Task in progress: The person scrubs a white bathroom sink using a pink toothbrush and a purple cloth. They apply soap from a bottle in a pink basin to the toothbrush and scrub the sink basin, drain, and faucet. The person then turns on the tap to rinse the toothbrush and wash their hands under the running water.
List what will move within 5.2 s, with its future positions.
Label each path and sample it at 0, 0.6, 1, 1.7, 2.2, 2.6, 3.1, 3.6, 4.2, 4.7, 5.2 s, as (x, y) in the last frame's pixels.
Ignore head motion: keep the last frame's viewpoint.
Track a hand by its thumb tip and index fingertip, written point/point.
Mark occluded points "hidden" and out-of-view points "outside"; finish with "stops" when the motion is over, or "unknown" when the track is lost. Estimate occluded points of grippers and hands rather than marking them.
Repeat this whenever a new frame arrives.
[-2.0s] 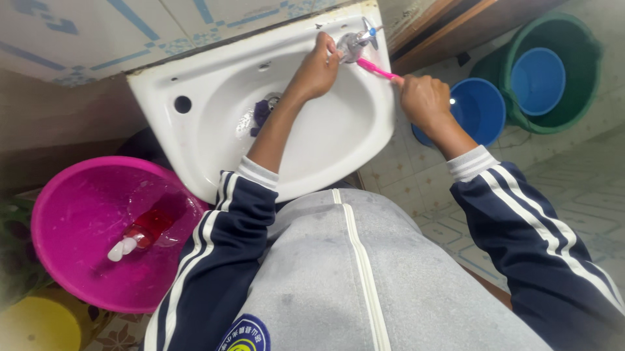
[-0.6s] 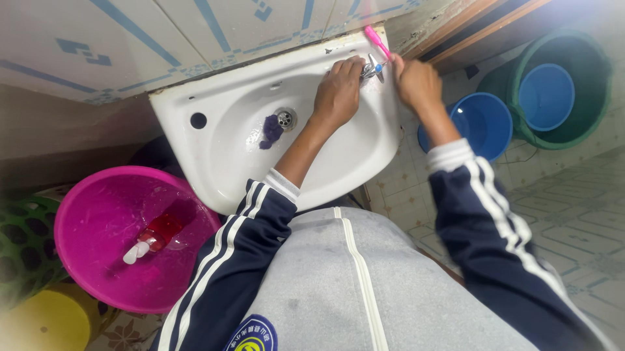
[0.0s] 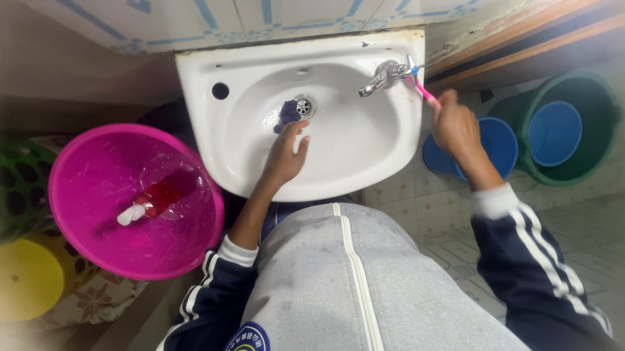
pink toothbrush: (430, 98) (380, 130) (409, 111) (413, 102) (407, 117) (412, 92) (379, 128) (328, 110) (299, 123) (319, 105) (305, 89)
purple cloth: (287, 114) (287, 114) (287, 114) (287, 114) (287, 114) (287, 114) (287, 114) (271, 122) (259, 133) (245, 145) hidden
left hand: (308, 139)/(306, 122) (290, 157)/(286, 145) (340, 138)/(338, 127) (365, 79)/(378, 77) (388, 77)/(387, 71) (389, 77)/(388, 71) (325, 87)/(330, 79) (287, 139)/(286, 125) (256, 156)/(260, 150) (256, 158)/(261, 146) (259, 161)/(262, 148)
right hand: (430, 100)/(437, 103) (386, 139)/(369, 126) (415, 117)/(416, 114) (414, 115)/(414, 130) (411, 118)/(411, 128) (414, 102)/(416, 110) (382, 139)/(383, 147) (332, 114)/(339, 120) (306, 126)/(312, 129) (325, 101)/(330, 118) (287, 81)/(293, 92)

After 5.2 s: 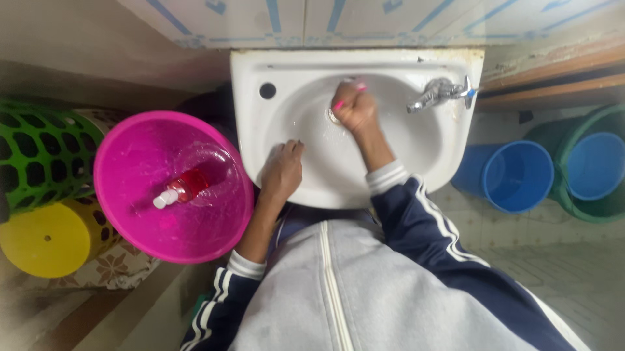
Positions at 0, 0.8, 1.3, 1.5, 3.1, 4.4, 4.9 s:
pink toothbrush: (349, 95) (305, 111) (361, 100) (309, 120) (290, 124) (356, 123) (400, 122)
left hand: (296, 160)/(301, 147) (297, 161)/(303, 149) (298, 161)/(304, 150) (299, 158)/(302, 149) (300, 167)/(299, 161) (322, 179)/(321, 159) (326, 176)/(323, 158)
right hand: (332, 84)/(337, 96) (311, 93)/(314, 98) (356, 83)/(355, 84) (312, 102)/(315, 109) (286, 109)/(289, 111) (351, 124)/(341, 133) (406, 128)/(408, 122)

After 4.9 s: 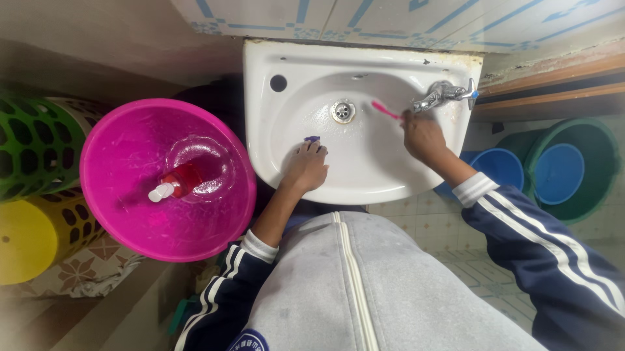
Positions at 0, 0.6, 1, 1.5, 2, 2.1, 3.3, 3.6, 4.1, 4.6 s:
pink toothbrush: (398, 117) (387, 146) (338, 108) stops
purple cloth: (312, 140) (312, 133) (333, 117) stops
chrome tap handle with blue cap: (473, 94) (473, 94) (461, 88) (462, 87) (464, 90) (462, 89) stops
left hand: (327, 168)/(323, 150) (337, 160)/(336, 137) (399, 108)/(403, 101) (393, 89)/(404, 99) (399, 89)/(407, 99) (402, 90)/(409, 101) (402, 94)/(408, 103) stops
right hand: (404, 123)/(406, 117) (397, 152)/(395, 146) (456, 99)/(471, 80) (471, 101)/(450, 89) (460, 109)/(447, 111) (467, 98)/(457, 95) (450, 96)/(456, 84) (466, 98)/(464, 88) (462, 103)/(454, 92) (453, 98)/(459, 85)

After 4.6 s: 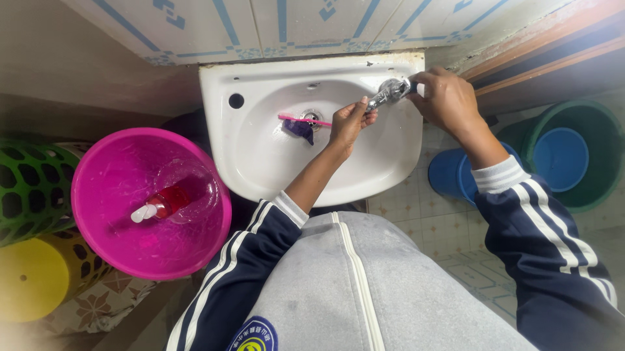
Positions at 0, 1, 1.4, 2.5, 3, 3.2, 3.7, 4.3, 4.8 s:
left hand: (365, 100)/(374, 107) (366, 100)/(374, 107) (366, 100)/(374, 107) (318, 106)/(306, 115) (359, 108)/(354, 92) (362, 107)/(357, 96) (346, 108)/(340, 88) (366, 111)/(367, 93) (362, 107)/(364, 91)
right hand: (409, 95)/(413, 83) (415, 95)/(402, 94) (421, 95)/(401, 97) (403, 73)/(416, 51) (403, 73)/(409, 66) (402, 109)/(389, 81) (407, 101)/(399, 69) (407, 107)/(403, 84) (411, 106)/(400, 74)

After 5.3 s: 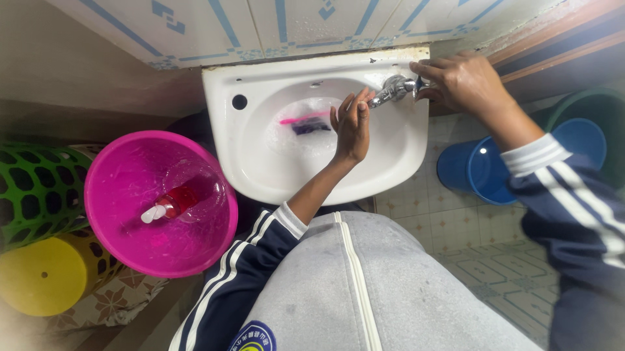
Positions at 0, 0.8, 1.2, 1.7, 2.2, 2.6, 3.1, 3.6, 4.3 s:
left hand: (364, 106)/(366, 90) (332, 92)/(353, 89) (340, 91)/(360, 90) (338, 98)/(357, 98) (346, 120)/(364, 115) (375, 93)/(384, 84) (340, 108)/(342, 97) (358, 114)/(368, 98) (334, 97)/(343, 89)
right hand: (418, 97)/(415, 67) (362, 96)/(359, 99) (366, 95)/(363, 97) (363, 103)/(358, 100) (368, 118)/(367, 116) (395, 108)/(382, 94) (360, 134)/(355, 115) (412, 108)/(404, 76) (410, 106)/(419, 104)

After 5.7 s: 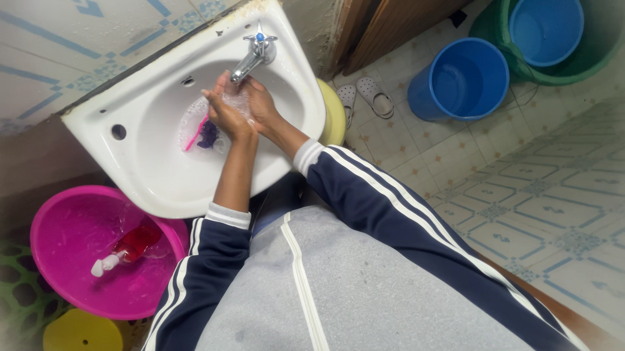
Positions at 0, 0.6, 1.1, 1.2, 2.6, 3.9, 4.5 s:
left hand: (204, 92)/(226, 78) (271, 77)/(276, 61) (270, 97)/(272, 80) (264, 103)/(267, 88) (213, 125)/(226, 111) (244, 104)/(252, 87) (244, 77)/(265, 62)
right hand: (239, 81)/(231, 77) (293, 71)/(283, 57) (291, 81)/(282, 76) (285, 88)/(275, 84) (240, 108)/(233, 109) (283, 87)/(269, 92) (279, 63)/(280, 69)

